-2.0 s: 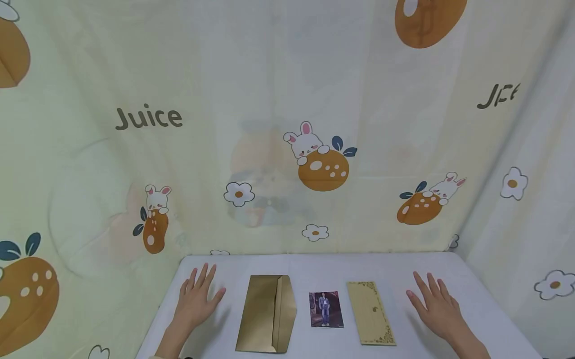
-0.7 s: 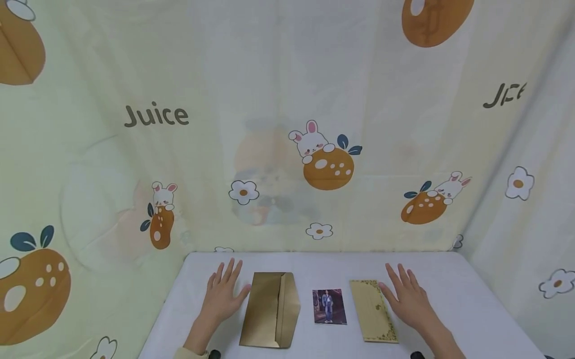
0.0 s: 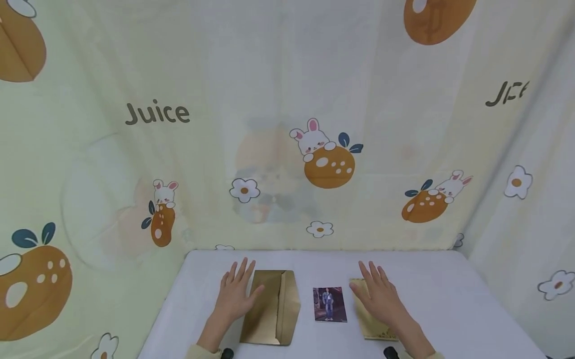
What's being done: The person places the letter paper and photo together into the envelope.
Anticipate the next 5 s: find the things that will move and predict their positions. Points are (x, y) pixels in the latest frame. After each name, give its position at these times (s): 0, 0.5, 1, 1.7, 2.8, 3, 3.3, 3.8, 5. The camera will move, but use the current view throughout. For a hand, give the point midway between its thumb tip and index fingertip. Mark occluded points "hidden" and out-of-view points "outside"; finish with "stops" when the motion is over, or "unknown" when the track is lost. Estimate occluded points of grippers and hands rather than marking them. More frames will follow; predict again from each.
left hand: (269, 270) (277, 272) (281, 278) (288, 289) (292, 296) (291, 302) (285, 308) stops
right hand: (363, 269) (342, 272) (324, 279) (299, 292) (294, 302) (294, 301) (294, 302) (294, 301) (335, 293)

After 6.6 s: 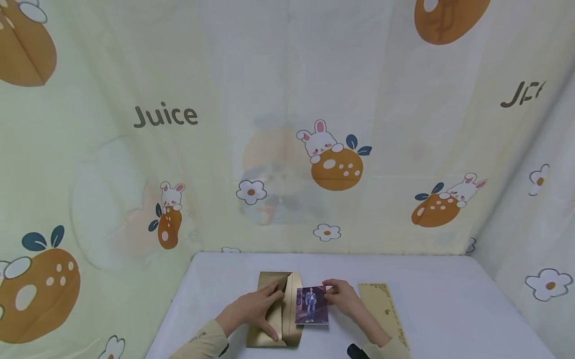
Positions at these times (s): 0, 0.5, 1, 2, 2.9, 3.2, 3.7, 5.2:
photo of a person: (312, 305) (297, 310) (292, 311) (284, 316) (283, 318) hidden hidden hidden
right hand: (333, 287) (318, 290) (310, 292) (293, 295) (294, 292) (307, 292) (350, 292) (404, 299)

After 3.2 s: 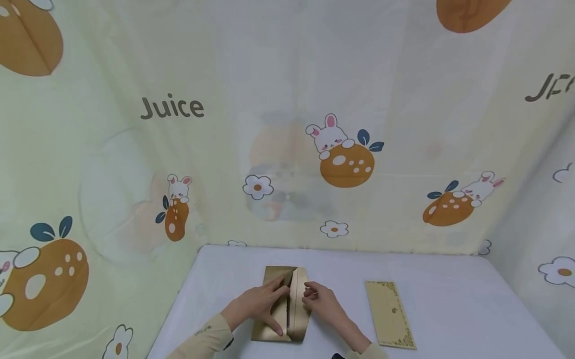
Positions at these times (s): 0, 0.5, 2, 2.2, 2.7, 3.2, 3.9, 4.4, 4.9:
folded letter paper with ornate border: (389, 314) (389, 314) (390, 314) (390, 308) (380, 302) (356, 300) (322, 303) (306, 298) (304, 301)
right hand: (313, 289) (356, 290) (412, 299) (411, 295) (400, 290) (377, 288) (343, 290) (328, 284) (326, 286)

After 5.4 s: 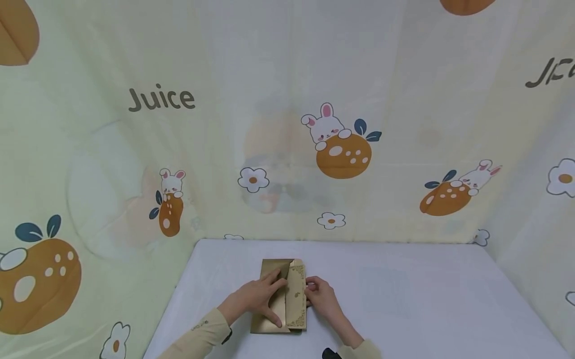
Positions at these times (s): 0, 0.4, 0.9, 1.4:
right hand: (314, 282) (303, 282) (298, 283) (296, 283)

